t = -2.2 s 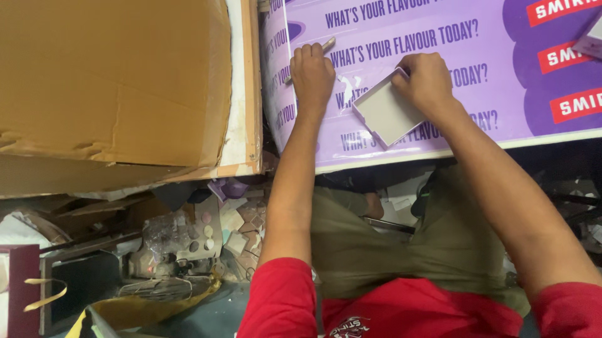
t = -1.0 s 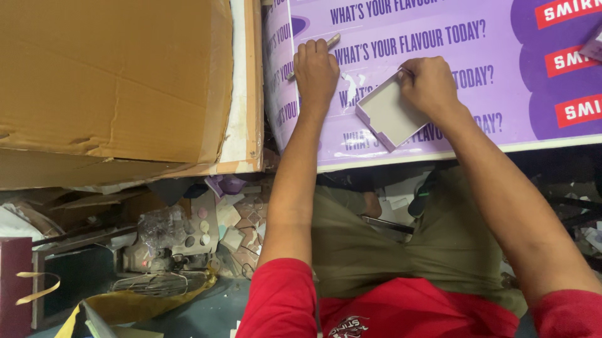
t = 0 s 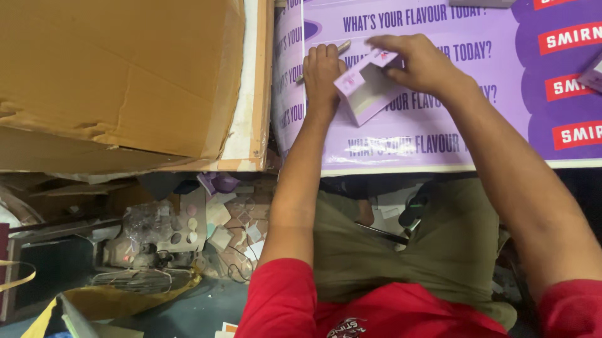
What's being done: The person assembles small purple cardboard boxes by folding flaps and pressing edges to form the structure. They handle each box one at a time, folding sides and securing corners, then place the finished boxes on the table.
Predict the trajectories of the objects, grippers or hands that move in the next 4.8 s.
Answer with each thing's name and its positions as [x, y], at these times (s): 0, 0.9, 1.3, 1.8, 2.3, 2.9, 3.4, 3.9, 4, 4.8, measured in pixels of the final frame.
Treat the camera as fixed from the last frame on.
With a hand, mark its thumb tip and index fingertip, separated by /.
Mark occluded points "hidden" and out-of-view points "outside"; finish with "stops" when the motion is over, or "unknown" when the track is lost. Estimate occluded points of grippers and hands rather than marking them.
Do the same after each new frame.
small purple cardboard box: [370, 85] [380, 67] [383, 65] [383, 70] [386, 72] [381, 74] [434, 94] [432, 93] [433, 94] [432, 83]
flat beige creasing stick: [325, 60] [318, 63] [357, 92] [395, 111] [382, 102] [397, 106] [414, 111] [400, 110] [402, 109] [417, 105]
left hand: [337, 55]/[336, 49] [318, 77]/[318, 60] [357, 106]/[358, 91] [394, 122]/[392, 116] [370, 108]/[369, 101] [392, 116]/[399, 103] [407, 126]/[407, 123] [402, 122]/[402, 115] [425, 139]/[429, 131] [414, 122]/[414, 112]
right hand: [390, 71]/[377, 27] [392, 81]/[389, 40] [396, 79]/[387, 40] [396, 74]/[390, 36] [399, 75]/[390, 39] [392, 67]/[383, 32] [447, 125]/[466, 96] [444, 121]/[460, 94] [442, 117]/[461, 90] [447, 99]/[471, 69]

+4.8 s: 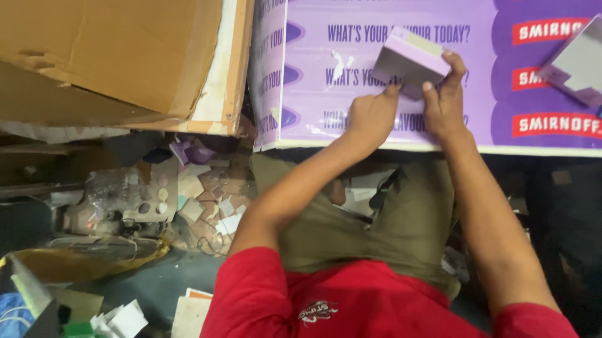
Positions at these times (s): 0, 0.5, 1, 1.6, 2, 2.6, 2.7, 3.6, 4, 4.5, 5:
small purple cardboard box: [411, 62] [414, 64] [416, 60] [395, 81] [390, 80] [380, 82] [380, 85] [385, 87] [386, 94] [386, 92] [396, 75]
flat beige creasing stick: [395, 84] [396, 85] [367, 101] [400, 63] [362, 32] [404, 103] [396, 87] [386, 109] [389, 65] [391, 52] [392, 81]
left hand: [391, 102]/[392, 92] [395, 103]/[392, 97] [362, 112]/[358, 105] [382, 78]/[396, 47] [370, 54]/[375, 34] [387, 107]/[400, 90] [379, 94]/[393, 76] [373, 107]/[386, 93] [383, 78]/[391, 54] [386, 60]/[393, 42] [379, 102]/[391, 75]
right hand: [423, 80]/[448, 51] [433, 79]/[453, 53] [420, 101]/[425, 79] [418, 98]/[405, 100] [415, 101]/[405, 99] [391, 112]/[388, 104] [392, 111]/[386, 101] [381, 128]/[383, 108] [388, 119]/[386, 100] [387, 115]/[384, 98] [379, 127]/[383, 108]

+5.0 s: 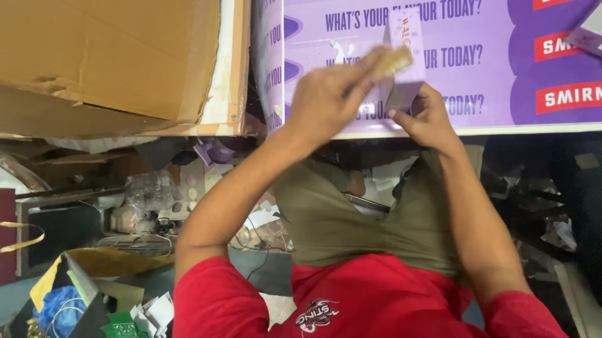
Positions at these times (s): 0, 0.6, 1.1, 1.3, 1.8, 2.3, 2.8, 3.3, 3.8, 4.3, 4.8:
small purple cardboard box: [404, 56] [380, 79] [382, 78] [374, 70] [380, 68] [370, 77] [369, 75] [345, 61] [356, 76] [376, 85] [414, 61]
flat beige creasing stick: [391, 64] [389, 60] [375, 46] [395, 95] [398, 104] [395, 110] [391, 116] [328, 83] [364, 95] [308, 50] [401, 21]
left hand: [380, 88]/[391, 58] [375, 77]/[383, 49] [368, 62]/[372, 40] [380, 102]/[389, 75] [386, 109]/[393, 93] [327, 34]/[324, 30] [380, 118]/[391, 105] [324, 93]/[319, 66] [357, 103]/[361, 83] [309, 55]/[299, 56] [389, 35]/[394, 22]
right hand: [389, 113]/[392, 93] [389, 102]/[383, 91] [394, 99]/[389, 83] [392, 103]/[387, 94] [377, 116]/[381, 104] [367, 113]/[366, 95] [373, 117]/[366, 116] [361, 111]/[356, 95] [361, 117]/[364, 94] [407, 81]/[398, 69] [394, 108]/[466, 37]

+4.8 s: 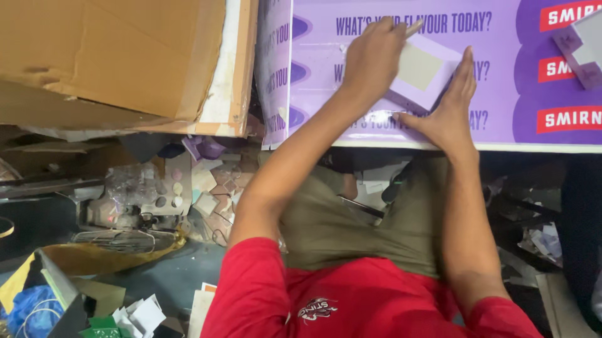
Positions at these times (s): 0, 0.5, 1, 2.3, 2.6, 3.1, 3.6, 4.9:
small purple cardboard box: [420, 72] [404, 75] [413, 75] [435, 66] [493, 49] [427, 55] outside outside
flat beige creasing stick: [410, 31] [426, 66] [409, 82] [332, 64] [334, 65] [335, 67] [333, 69] [338, 69]
small purple cardboard box: [583, 47] [583, 47] [583, 47] [583, 47] [583, 47] [583, 47] [583, 47] [493, 64]
left hand: [397, 44]/[402, 31] [453, 73]/[450, 64] [421, 98]/[429, 89] [328, 84]/[325, 62] [329, 88]/[326, 63] [328, 86]/[326, 67] [328, 85]/[325, 70] [334, 83]/[329, 70]
right hand: [396, 116]/[472, 52] [404, 110]/[492, 61] [395, 118]/[489, 59] [428, 91]/[468, 57] [536, 62]/[476, 73] [462, 68]/[452, 78] [518, 38]/[554, 11] [514, 68]/[519, 56]

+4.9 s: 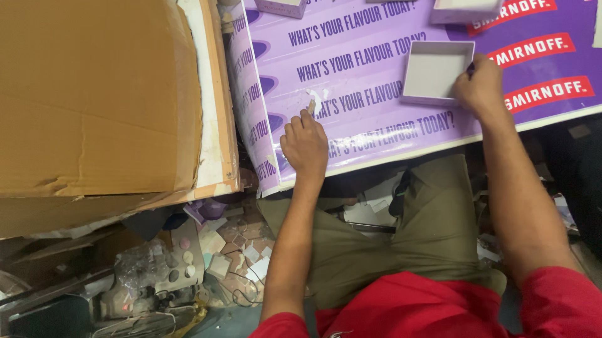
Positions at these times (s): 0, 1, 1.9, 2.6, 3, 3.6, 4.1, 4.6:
flat beige creasing stick: [310, 109] [378, 92] [391, 108] [363, 83] [379, 88] [341, 63] [334, 85] [341, 96]
small purple cardboard box: [437, 73] [392, 77] [392, 76] [394, 79] [372, 101] [367, 104] [364, 99] [367, 96]
left hand: [310, 121]/[302, 112] [361, 111]/[367, 90] [377, 119]/[385, 106] [358, 102]/[359, 71] [373, 99]/[374, 76] [336, 74]/[341, 54] [330, 91]/[330, 71] [339, 108]/[338, 90]
right hand: [462, 69]/[462, 58] [401, 77]/[392, 35] [402, 82]/[390, 36] [401, 103]/[395, 100] [391, 121]/[377, 108] [388, 122]/[375, 109] [354, 139]/[366, 105] [357, 135]/[391, 89]

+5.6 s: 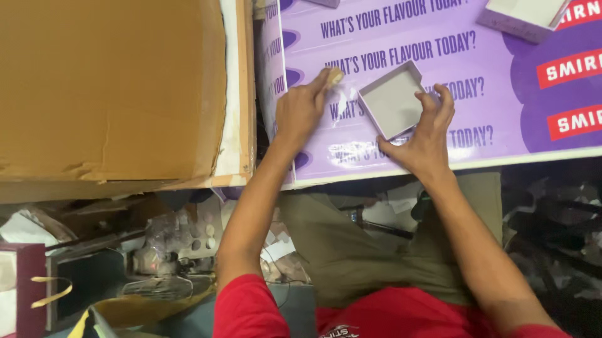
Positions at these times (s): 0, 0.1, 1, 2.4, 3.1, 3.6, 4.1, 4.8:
flat beige creasing stick: [333, 78] [354, 85] [362, 135] [329, 90] [325, 90] [322, 89] [330, 80] [391, 99]
small purple cardboard box: [523, 16] [523, 16] [523, 16] hidden [417, 98] [408, 109] [425, 102] [426, 93]
left hand: [327, 87]/[330, 66] [346, 97]/[350, 75] [348, 143]/[359, 123] [321, 101]/[317, 88] [321, 101]/[314, 88] [319, 100]/[311, 87] [325, 100]/[323, 93] [382, 113]/[386, 100]
right hand: [382, 140]/[420, 93] [382, 140]/[419, 92] [382, 141]/[412, 98] [368, 62]/[382, 6] [468, 99]/[454, 96] [440, 95]/[452, 64] [431, 110]/[449, 89] [435, 112]/[451, 100]

